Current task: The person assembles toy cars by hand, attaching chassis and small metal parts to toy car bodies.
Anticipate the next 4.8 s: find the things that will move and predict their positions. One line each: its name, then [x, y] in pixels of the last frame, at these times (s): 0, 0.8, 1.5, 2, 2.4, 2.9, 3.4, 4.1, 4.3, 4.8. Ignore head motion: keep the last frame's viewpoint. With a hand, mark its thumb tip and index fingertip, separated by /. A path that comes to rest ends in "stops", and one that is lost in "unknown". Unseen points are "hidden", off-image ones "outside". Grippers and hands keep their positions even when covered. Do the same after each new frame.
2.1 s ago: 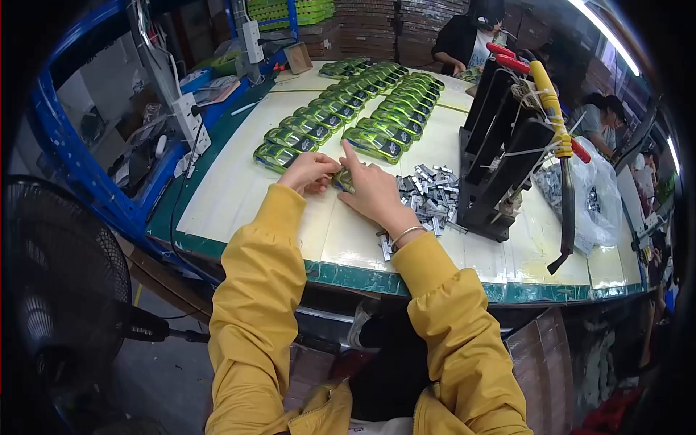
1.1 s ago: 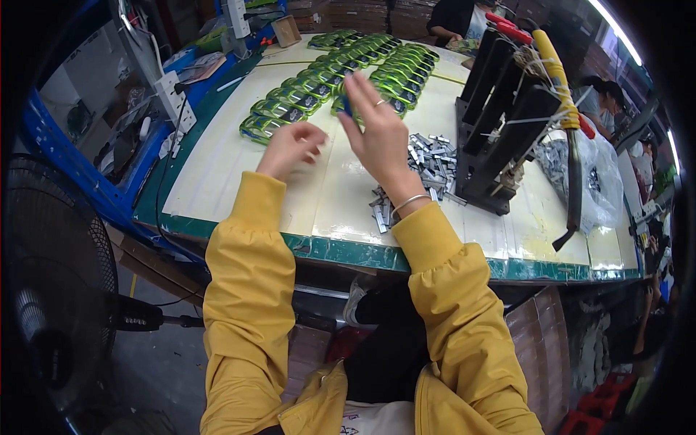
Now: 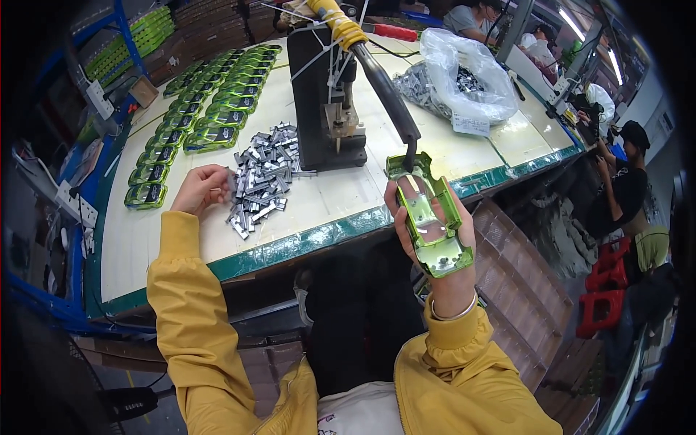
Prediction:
small silver metal part: [232, 179] [224, 170] [230, 166] stops
left hand: [225, 174]/[233, 171] [220, 165]/[222, 163] [227, 172]/[230, 153] [227, 170]/[229, 150] [221, 170]/[218, 163] [230, 172]/[231, 164] [229, 171]/[228, 167] stops
right hand: [448, 179]/[415, 170] [455, 176]/[425, 168] [456, 174]/[429, 165] [455, 173]/[424, 165] [434, 178]/[398, 175] [444, 180]/[404, 172] [449, 179]/[418, 173] [450, 181]/[419, 171] [453, 178]/[420, 169] [446, 177]/[412, 171]

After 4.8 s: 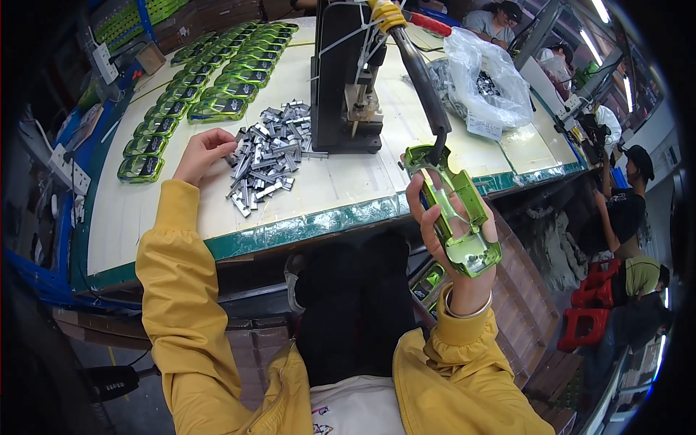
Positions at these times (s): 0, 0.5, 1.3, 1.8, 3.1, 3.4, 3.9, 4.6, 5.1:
green toy car body: [452, 210] [490, 275] [462, 317] [479, 328] stops
green toy car body: [216, 110] [216, 110] [216, 110] [218, 110] [143, 164] [336, 246] [439, 213] [449, 210] [453, 211]
small silver metal part: [238, 140] [217, 128] [197, 103] [199, 109] hidden hidden hidden hidden hidden
left hand: [234, 146]/[233, 143] [211, 132]/[214, 126] [194, 104]/[195, 107] [199, 105]/[197, 107] [174, 166]/[183, 166] [241, 159]/[235, 165] [244, 139]/[244, 139] [242, 139]/[245, 132] [242, 139]/[247, 131]
right hand: [468, 175]/[438, 163] [511, 256]/[498, 241] [482, 310]/[493, 303] [431, 281]/[426, 272] [178, 169]/[169, 115] [371, 203]/[345, 163] [458, 172]/[425, 161] [467, 165]/[436, 155] [472, 165]/[438, 153]

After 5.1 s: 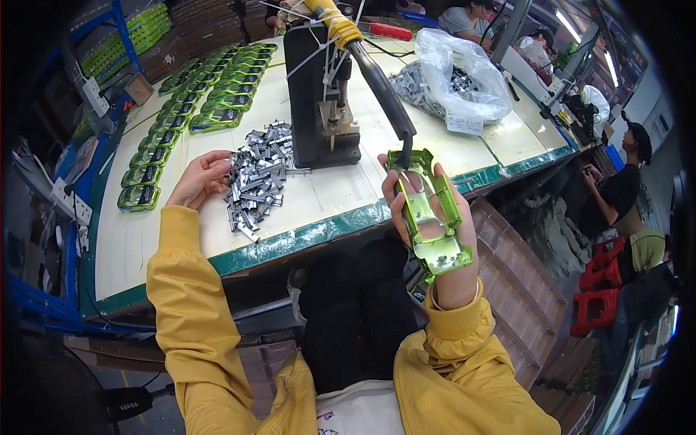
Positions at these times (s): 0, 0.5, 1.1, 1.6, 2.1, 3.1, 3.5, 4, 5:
green toy car body: [428, 212] [428, 212] [422, 211] [410, 214] [420, 212] [415, 216] [455, 287] [504, 348] hidden
small silver metal part: [233, 159] [232, 159] [233, 159] [231, 159] [226, 158] [226, 160] [216, 159] [234, 156] hidden
left hand: [227, 164]/[232, 156] [227, 164]/[230, 157] [228, 166]/[232, 157] [229, 165]/[229, 164] [230, 164]/[223, 167] [229, 166]/[223, 168] [223, 160]/[220, 162] [232, 161]/[232, 160] [143, 151]/[143, 153]
right hand: [442, 164]/[405, 158] [442, 165]/[407, 159] [436, 165]/[402, 161] [421, 165]/[373, 161] [428, 163]/[382, 157] [428, 165]/[384, 158] [485, 259]/[468, 247] [510, 335]/[522, 335] [495, 326]/[513, 319]

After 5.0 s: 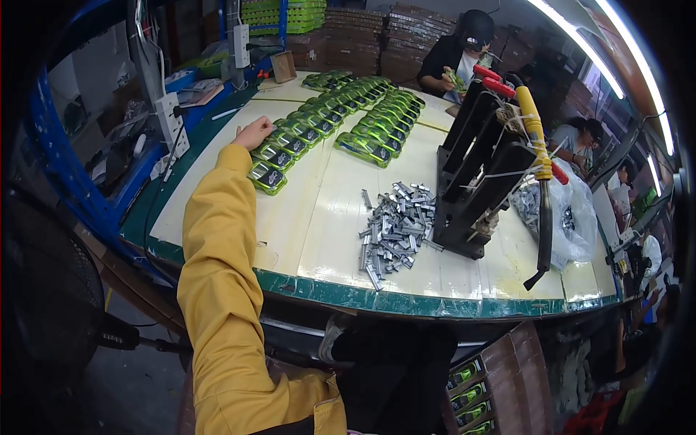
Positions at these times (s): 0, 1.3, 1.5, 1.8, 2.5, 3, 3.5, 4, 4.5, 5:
green toy car body: [262, 175] [266, 246] [270, 247] [266, 260] [269, 254] [466, 327] [507, 319] [518, 320] [522, 319] [526, 319]
small silver metal part: hidden [237, 227] [241, 231] [246, 242] hidden hidden hidden hidden hidden hidden
small silver metal part: hidden hidden hidden hidden hidden [370, 228] [394, 191] [391, 185] [385, 178] [390, 178]
left hand: [264, 130]/[262, 132] [239, 221]/[236, 224] [244, 224]/[242, 227] [253, 230]/[251, 238] [247, 229]/[249, 228] [371, 226]/[354, 226] [393, 199]/[393, 203] [387, 184]/[385, 181] stops
right hand: [489, 429]/[507, 427] [277, 270]/[270, 228] [281, 272]/[270, 227] [275, 281]/[253, 228] [280, 274]/[265, 238] [487, 309]/[472, 295] [524, 300]/[513, 287] [536, 300]/[525, 284] unknown

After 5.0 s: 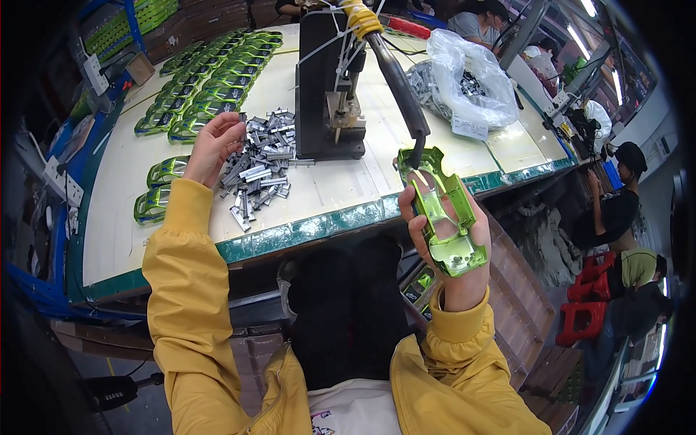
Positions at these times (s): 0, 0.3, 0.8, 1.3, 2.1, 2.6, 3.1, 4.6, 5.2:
green toy car body: [442, 211] [441, 212] [440, 210] [421, 214] [434, 212] [434, 213] [433, 213] [494, 361] hidden
small silver metal part: [242, 117] [243, 119] [243, 121] [240, 119] [240, 119] [242, 119] [245, 121] [129, 189] [142, 202]
left hand: [240, 125]/[242, 119] [243, 127]/[243, 121] [246, 128]/[241, 127] [242, 124]/[240, 123] [242, 124]/[240, 125] [243, 125]/[241, 125] [246, 128]/[243, 126] [128, 186]/[130, 186] [140, 197]/[141, 199]
right hand: [457, 180]/[431, 167] [457, 180]/[431, 165] [457, 180]/[429, 166] [433, 182]/[404, 170] [449, 179]/[415, 168] [448, 180]/[419, 168] [449, 179]/[417, 167] [501, 338]/[511, 333] [354, 285]/[345, 276]

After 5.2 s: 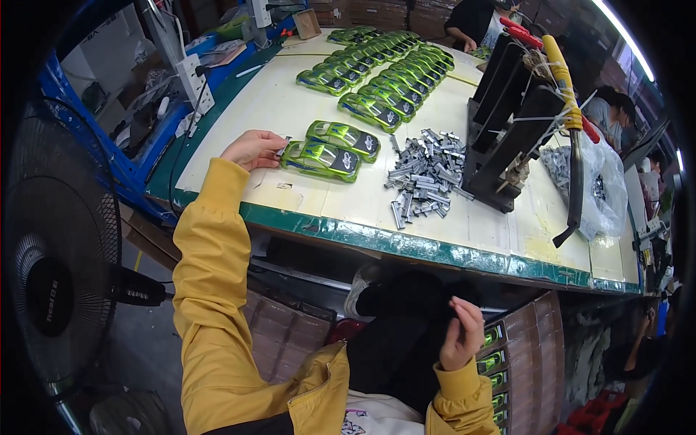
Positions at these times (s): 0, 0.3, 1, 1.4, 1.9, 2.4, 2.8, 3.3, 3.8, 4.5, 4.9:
green toy car body: [320, 161] [319, 169] [404, 243] [516, 300] [538, 286] [543, 286] [546, 287] [547, 287] [541, 284] stops
small silver metal part: hidden hidden hidden hidden [439, 131] [427, 122] stops
left hand: [286, 141]/[285, 143] [288, 150]/[284, 153] [373, 184]/[376, 179] [407, 161]/[403, 159] [433, 132]/[432, 132] [427, 130]/[427, 124] stops
right hand: [457, 316]/[458, 306] [388, 271]/[387, 246] [394, 259]/[409, 213] [539, 278]/[524, 263] [563, 265]/[551, 247] [571, 262]/[556, 243] [572, 261]/[559, 244] [572, 262]/[562, 245] [566, 260]/[552, 242] [567, 258]/[552, 242] [561, 256]/[546, 241]

